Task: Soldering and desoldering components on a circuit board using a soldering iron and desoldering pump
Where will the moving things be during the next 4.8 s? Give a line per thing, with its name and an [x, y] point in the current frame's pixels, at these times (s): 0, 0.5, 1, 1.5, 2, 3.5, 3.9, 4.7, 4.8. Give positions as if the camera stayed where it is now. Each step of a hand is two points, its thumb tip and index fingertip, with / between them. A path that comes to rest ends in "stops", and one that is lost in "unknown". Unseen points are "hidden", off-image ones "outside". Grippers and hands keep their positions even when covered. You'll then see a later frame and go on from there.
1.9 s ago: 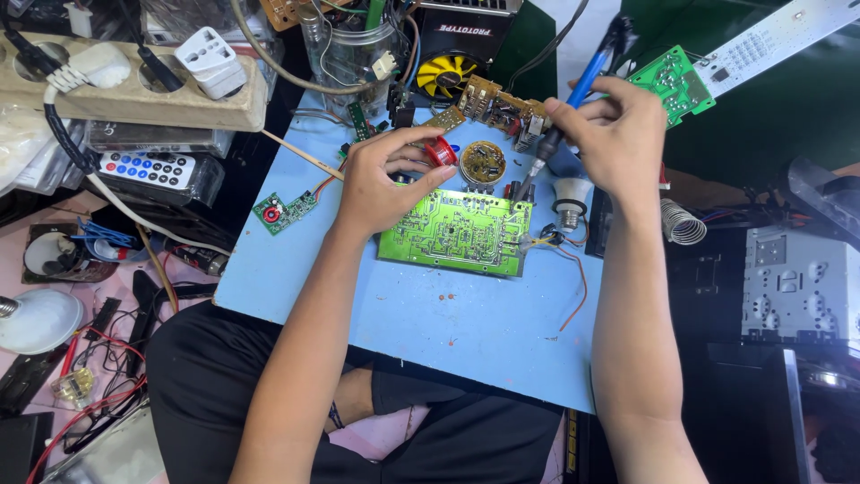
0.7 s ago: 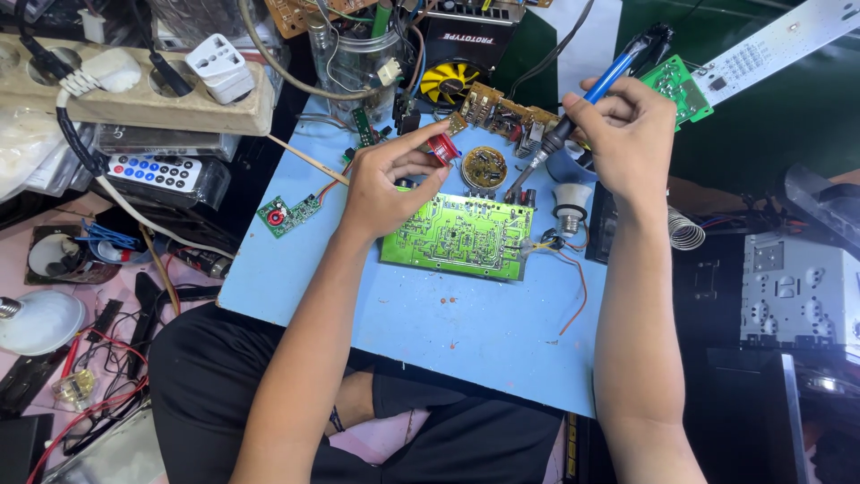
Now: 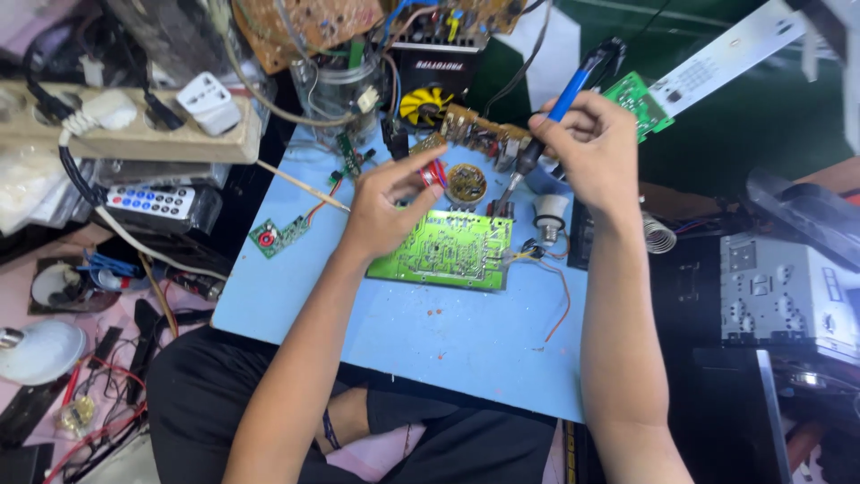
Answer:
blue-handled soldering iron: [552, 120] [551, 139] [543, 153] [541, 157] [546, 148] [569, 122] [562, 120] [572, 121] [570, 120]
red and blue solder wire spool: [434, 175] [491, 167] [490, 163] [511, 162] [520, 146] [547, 120] [541, 120] [556, 121] [554, 120]
left hand: [438, 192]/[443, 152] [490, 195]/[495, 150] [487, 193]/[491, 142] [497, 187]/[504, 126] [498, 162]/[508, 132] [489, 183]/[472, 144] [501, 188]/[476, 148] [490, 213]/[458, 159] [490, 228]/[458, 170]
right hand: [530, 119]/[545, 108] [525, 151]/[536, 130] [523, 171]/[529, 146] [523, 173]/[527, 149] [526, 157]/[535, 136] [563, 111]/[577, 91] [552, 111]/[567, 95] [557, 105]/[577, 94] [559, 105]/[579, 95]

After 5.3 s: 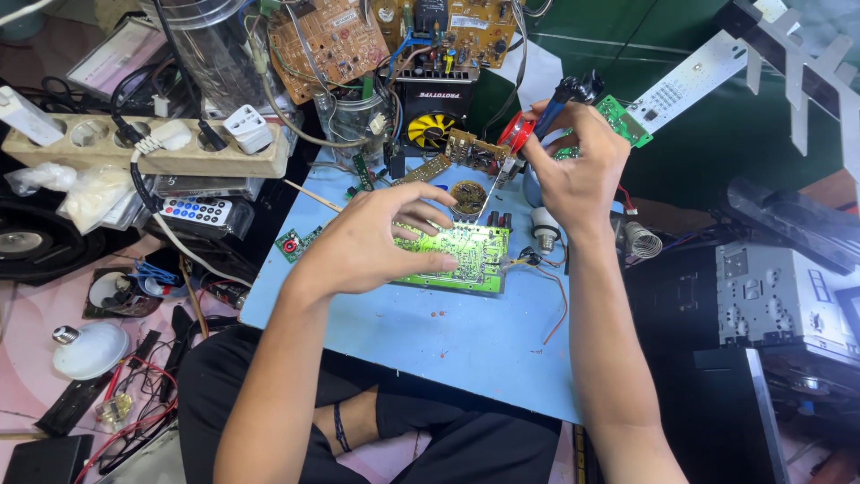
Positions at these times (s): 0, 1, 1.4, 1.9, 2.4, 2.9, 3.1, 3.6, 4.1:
red and blue solder wire spool: [516, 132] [514, 135] [509, 146] [455, 170] [426, 170] [392, 170] [395, 174] [401, 184] [394, 179]
left hand: [453, 262]/[454, 203] [498, 158]/[494, 123] [506, 167]/[520, 125] [459, 185]/[463, 156] [431, 181]/[434, 151] [406, 179]/[396, 151] [406, 182]/[389, 151] [414, 194]/[404, 168] [409, 188]/[402, 166]
right hand: [522, 123]/[536, 110] [515, 127]/[533, 112] [514, 136]/[526, 117] [525, 123]/[542, 107] [526, 121]/[546, 118] [526, 121]/[541, 121] [519, 132]/[539, 117] [512, 141]/[529, 111] [508, 145]/[524, 117]

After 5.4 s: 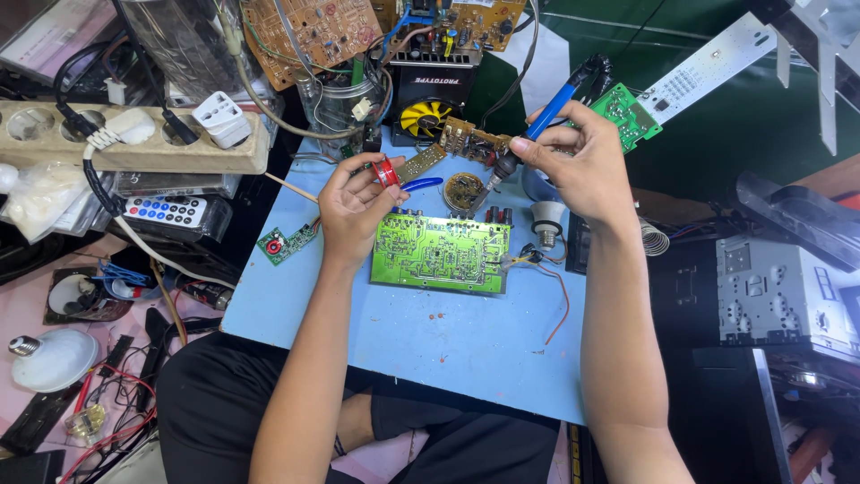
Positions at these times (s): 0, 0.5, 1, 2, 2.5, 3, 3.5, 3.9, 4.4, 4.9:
red and blue solder wire spool: [386, 172] [377, 171] [381, 176] [389, 186] [405, 198] [393, 187] [372, 177] [368, 175] [369, 178] [382, 183]
left hand: [400, 188]/[383, 158] [388, 180]/[371, 161] [385, 185]/[377, 168] [392, 195]/[387, 176] [409, 215]/[399, 186] [402, 201]/[381, 171] [386, 189]/[364, 165] [368, 186]/[360, 165] [369, 194]/[367, 167] [393, 202]/[378, 165]

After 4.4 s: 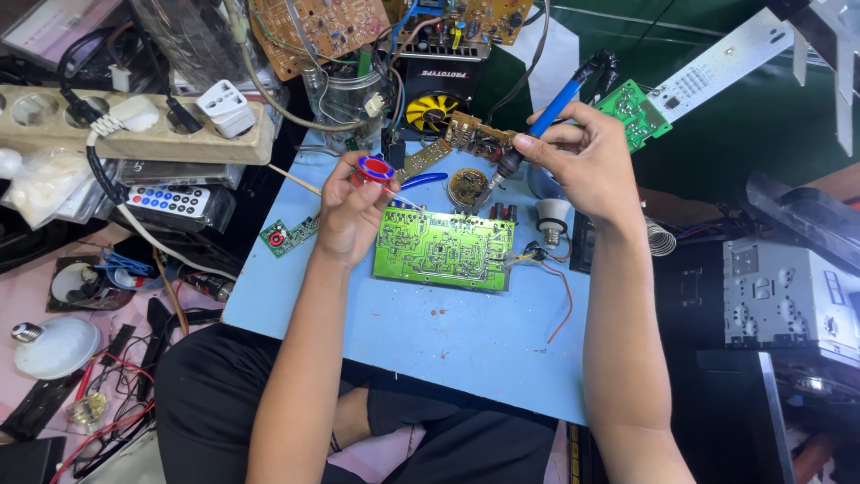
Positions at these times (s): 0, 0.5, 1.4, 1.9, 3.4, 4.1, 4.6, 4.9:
blue-handled soldering iron: [533, 132] [530, 136] [503, 144] [501, 142] [501, 153] stops
red and blue solder wire spool: [374, 171] [386, 176] [400, 181] [399, 183] [421, 201] stops
left hand: [373, 187]/[371, 160] [397, 196]/[383, 158] [409, 194]/[399, 167] [406, 191]/[400, 170] [433, 214]/[428, 178] [432, 213]/[428, 185] stops
right hand: [514, 143]/[530, 121] [511, 140]/[525, 120] [484, 148]/[500, 136] [482, 144]/[503, 136] [482, 156]/[515, 160] [481, 153]/[505, 157] stops

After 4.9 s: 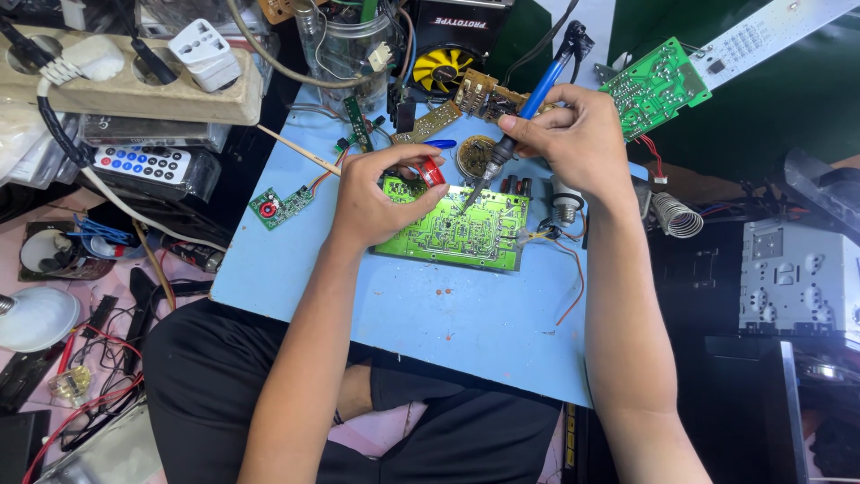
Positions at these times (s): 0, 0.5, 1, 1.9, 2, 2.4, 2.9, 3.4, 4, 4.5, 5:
red and blue solder wire spool: [431, 173] [432, 173] [431, 173] [430, 172] [432, 173] [434, 175] [435, 175] [424, 161] stops
left hand: [443, 188]/[440, 155] [443, 187]/[439, 155] [443, 186]/[440, 154] [444, 185]/[442, 154] [445, 186]/[442, 155] [448, 188]/[442, 156] [448, 188]/[444, 157] [437, 174]/[434, 145] [436, 171]/[432, 143] [436, 172]/[431, 145] [434, 169]/[427, 136]
right hand: [500, 118]/[525, 125] [502, 118]/[525, 125] [501, 119]/[526, 126] [506, 119]/[528, 125] [506, 119]/[527, 122] [506, 118]/[530, 124] [507, 119]/[529, 123] [496, 130]/[529, 134] [494, 133]/[516, 133] [504, 129]/[510, 112] [512, 128]/[516, 107]

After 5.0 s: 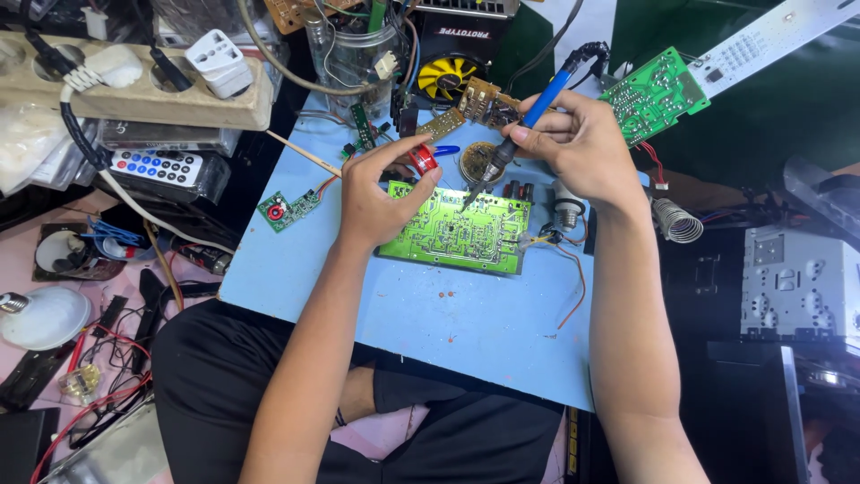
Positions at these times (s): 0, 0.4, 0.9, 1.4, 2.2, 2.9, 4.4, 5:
red and blue solder wire spool: [423, 160] [424, 159] [423, 159] [424, 160] [424, 153] [419, 153] [446, 163] [456, 189]
left hand: [437, 172]/[431, 140] [438, 173]/[432, 138] [436, 173]/[433, 141] [436, 174]/[432, 143] [435, 171]/[426, 126] [428, 172]/[422, 129] [450, 181]/[447, 140] [469, 202]/[456, 184]
right hand: [514, 133]/[518, 112] [514, 134]/[518, 110] [512, 136]/[515, 112] [514, 136]/[517, 111] [521, 127]/[533, 111] [504, 124]/[519, 117] [521, 126]/[550, 135] [515, 127]/[552, 140]

